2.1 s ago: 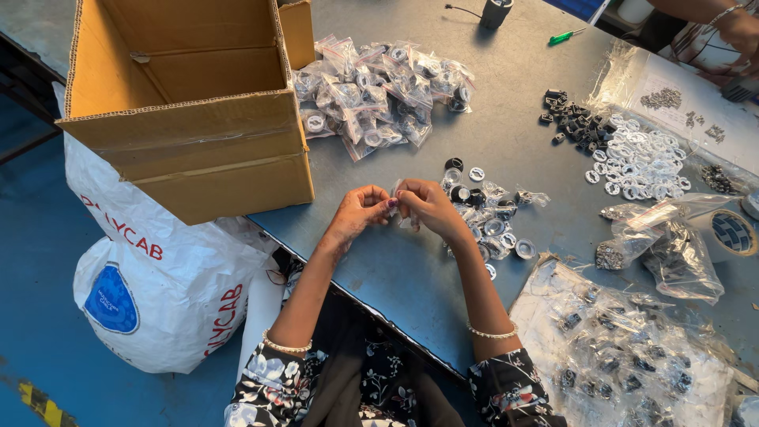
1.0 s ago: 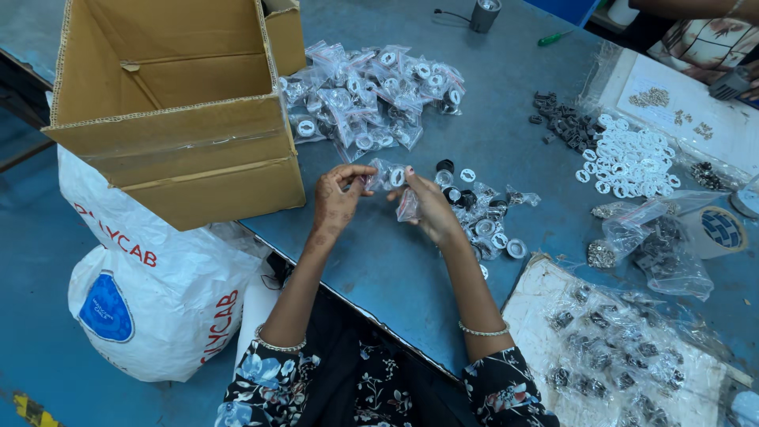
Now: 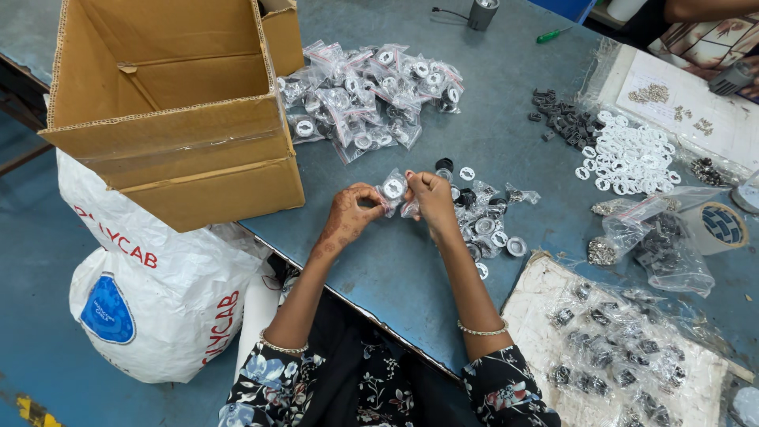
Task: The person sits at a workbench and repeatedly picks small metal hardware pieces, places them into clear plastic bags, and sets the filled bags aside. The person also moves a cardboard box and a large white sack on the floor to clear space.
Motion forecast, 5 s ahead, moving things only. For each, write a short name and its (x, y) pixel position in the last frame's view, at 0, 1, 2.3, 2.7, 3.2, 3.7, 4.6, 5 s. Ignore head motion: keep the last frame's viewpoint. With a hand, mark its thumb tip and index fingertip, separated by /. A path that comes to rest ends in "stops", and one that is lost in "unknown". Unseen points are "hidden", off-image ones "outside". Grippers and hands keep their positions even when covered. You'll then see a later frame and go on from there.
small clear zip bag of parts: (393, 190) (411, 189) (427, 193) (434, 191) (432, 196) (481, 172) (497, 185) hidden
bunch of empty clear zip bags: (410, 209) (433, 202) hidden hidden hidden hidden hidden hidden
left hand: (386, 210)/(381, 203) (366, 191)/(366, 190) (424, 206)/(424, 191) (419, 202)/(417, 190) (429, 212)/(418, 200) (431, 211)/(423, 194) (490, 229)/(471, 165) (375, 187)/(400, 183)
right hand: (409, 171)/(408, 191) (431, 169)/(428, 178) (438, 175)/(438, 185) (445, 169)/(444, 181) (439, 172)/(440, 183) (502, 151)/(498, 162) (518, 156)/(513, 165) (380, 181)/(384, 191)

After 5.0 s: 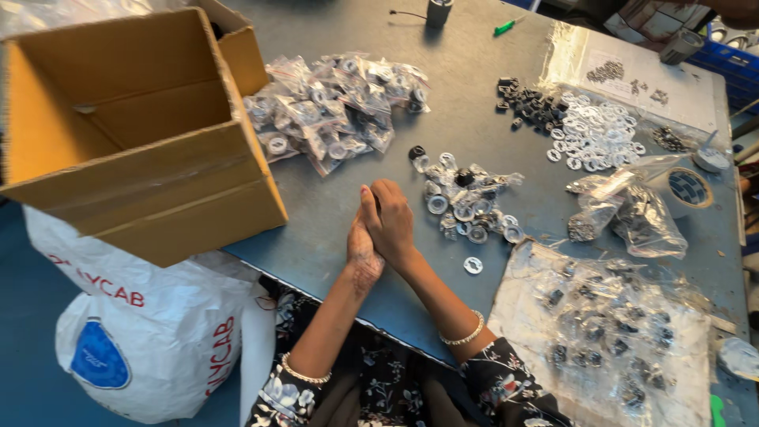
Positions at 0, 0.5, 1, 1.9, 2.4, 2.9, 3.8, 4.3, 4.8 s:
small clear zip bag of parts: hidden hidden hidden hidden hidden (424, 209) (418, 231) stops
heap of filled zip bags: (332, 107) (332, 107) (356, 105) (324, 139) (333, 154) (337, 154) (335, 145) stops
left hand: (360, 195)/(385, 187) (326, 198)/(336, 220) (335, 196)/(339, 218) (371, 209)/(334, 181) (348, 194)/(329, 177) (382, 222)/(369, 198) (401, 240)/(398, 236) (412, 239)/(412, 240) (422, 240)/(421, 244)
right hand: (365, 189)/(370, 197) (352, 114)/(385, 79) (372, 89)/(395, 53) (346, 140)/(371, 118) (373, 195)/(398, 182) (427, 204)/(418, 179) (418, 250)/(422, 223) (423, 239)/(426, 236) (427, 234)/(427, 242)

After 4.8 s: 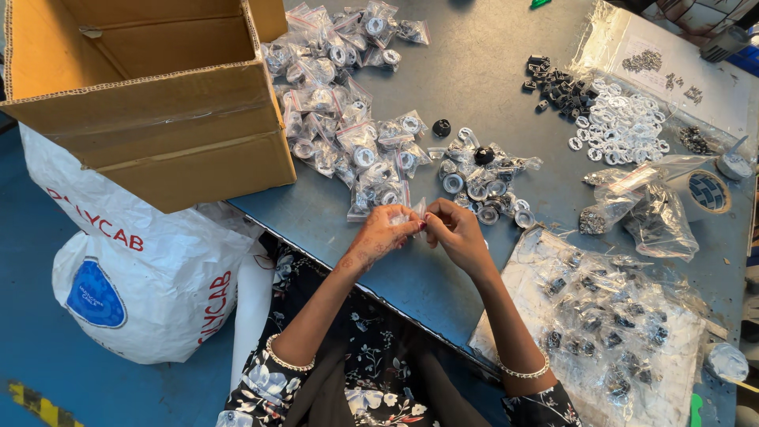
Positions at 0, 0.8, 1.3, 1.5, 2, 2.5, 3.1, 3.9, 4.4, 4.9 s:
small clear zip bag of parts: (417, 217) (424, 204) (488, 179) (501, 181) (502, 179) (506, 174) (508, 175) (508, 178) stops
bunch of empty clear zip bags: (397, 218) (402, 201) (456, 172) (456, 173) (457, 184) (454, 182) (461, 176) (448, 179) (462, 186) (459, 182)
left hand: (422, 223)/(420, 226) (419, 204)/(413, 201) (476, 174)/(473, 166) (477, 179)/(472, 173) (478, 185)/(478, 180) (475, 178)/(477, 183) (484, 175)/(485, 171) (471, 178)/(471, 173) (488, 193)/(489, 175) (483, 192)/(473, 174)
right hand: (427, 217)/(426, 224) (453, 206)/(450, 206) (516, 182)/(505, 176) (521, 185)/(516, 181) (526, 174)/(522, 172) (523, 174)/(519, 174) (520, 176)/(520, 177) (533, 182)/(536, 173) (521, 184)/(526, 174) (521, 181)/(525, 174)

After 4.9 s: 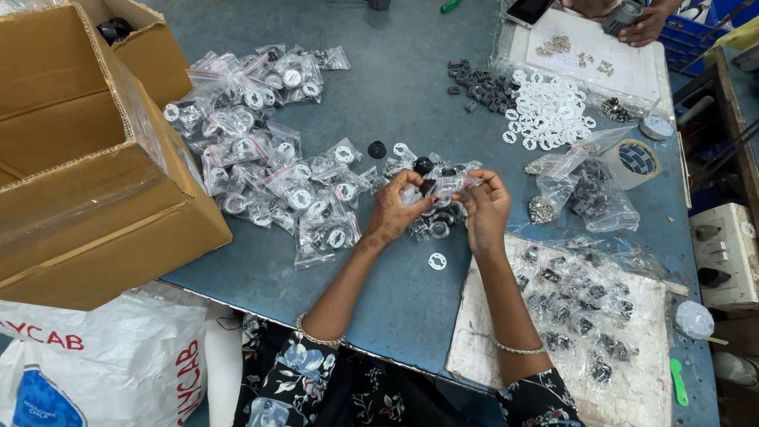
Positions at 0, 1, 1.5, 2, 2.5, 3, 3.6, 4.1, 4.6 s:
small clear zip bag of parts: (451, 183) (475, 186) (475, 183) (456, 184) (461, 186) (462, 180) (457, 180) (491, 193) (413, 380)
left hand: (435, 200)/(421, 184) (379, 212)/(383, 252) (400, 318)/(394, 330) (373, 369)/(375, 348) (407, 393)/(409, 364) (384, 368)/(392, 340) (377, 335)/(399, 333) (358, 332)/(382, 339) (359, 308)/(373, 315)
right hand: (469, 181)/(470, 174) (501, 185)/(497, 179) (492, 180)/(488, 177) (477, 176)/(474, 172) (479, 179)/(478, 176) (479, 174)/(477, 171) (473, 174)/(470, 171) (500, 171)/(495, 177) (427, 325)/(426, 345)

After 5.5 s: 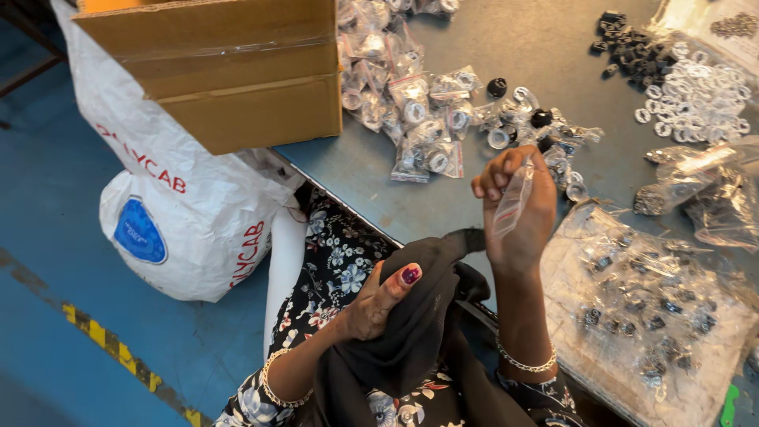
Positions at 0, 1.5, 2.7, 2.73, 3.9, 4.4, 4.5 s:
small clear zip bag of parts: (514, 199) (420, 175) hidden hidden hidden hidden hidden
small clear zip bag of parts: hidden (444, 156) (477, 133) (480, 134) (451, 168) stops
bunch of empty clear zip bags: hidden hidden (450, 168) (453, 167) (428, 163) (426, 168) (425, 169)
left hand: (394, 309)/(420, 274) (431, 167)/(449, 165) (472, 158)/(477, 131) (476, 158)/(482, 131) (457, 177)/(451, 180) (449, 173)/(450, 178) (448, 173)/(448, 176)
right hand: (531, 162)/(513, 170) (455, 172)/(463, 150) (486, 154)/(487, 145) (487, 155)/(488, 145) (462, 169)/(455, 171) (461, 169)/(453, 176) (462, 168)/(455, 178)

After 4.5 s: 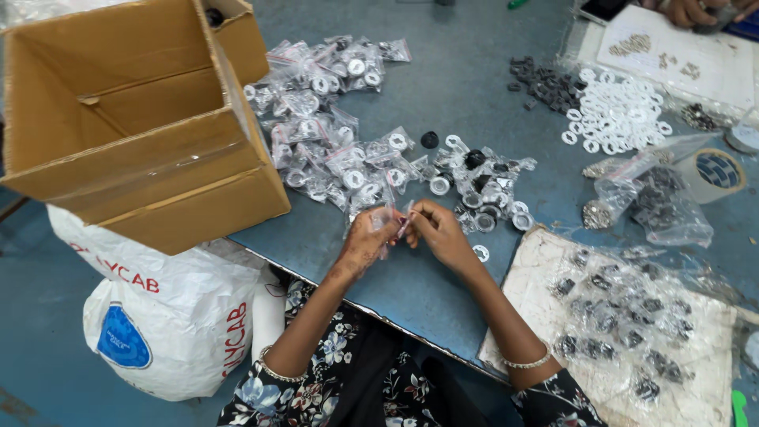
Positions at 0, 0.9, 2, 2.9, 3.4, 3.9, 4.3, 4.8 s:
small clear zip bag of parts: (401, 219) (413, 180) (496, 166) (494, 174) (484, 158) hidden hidden hidden
bunch of empty clear zip bags: (379, 221) (383, 193) (427, 164) (453, 176) (446, 187) (314, 215) (318, 224) (319, 232)
left hand: (401, 220)/(403, 223) (404, 189)/(407, 187) (446, 166)/(443, 170) (478, 179)/(482, 176) (448, 156)/(453, 158) (305, 195)/(312, 181) (319, 211)/(324, 213) (315, 202)/(325, 215)
right hand: (412, 213)/(409, 223) (448, 187)/(428, 191) (519, 159)/(521, 165) (515, 168)/(516, 162) (503, 160)/(504, 159) (418, 196)/(428, 171) (426, 179)/(435, 160) (538, 179)/(566, 177)

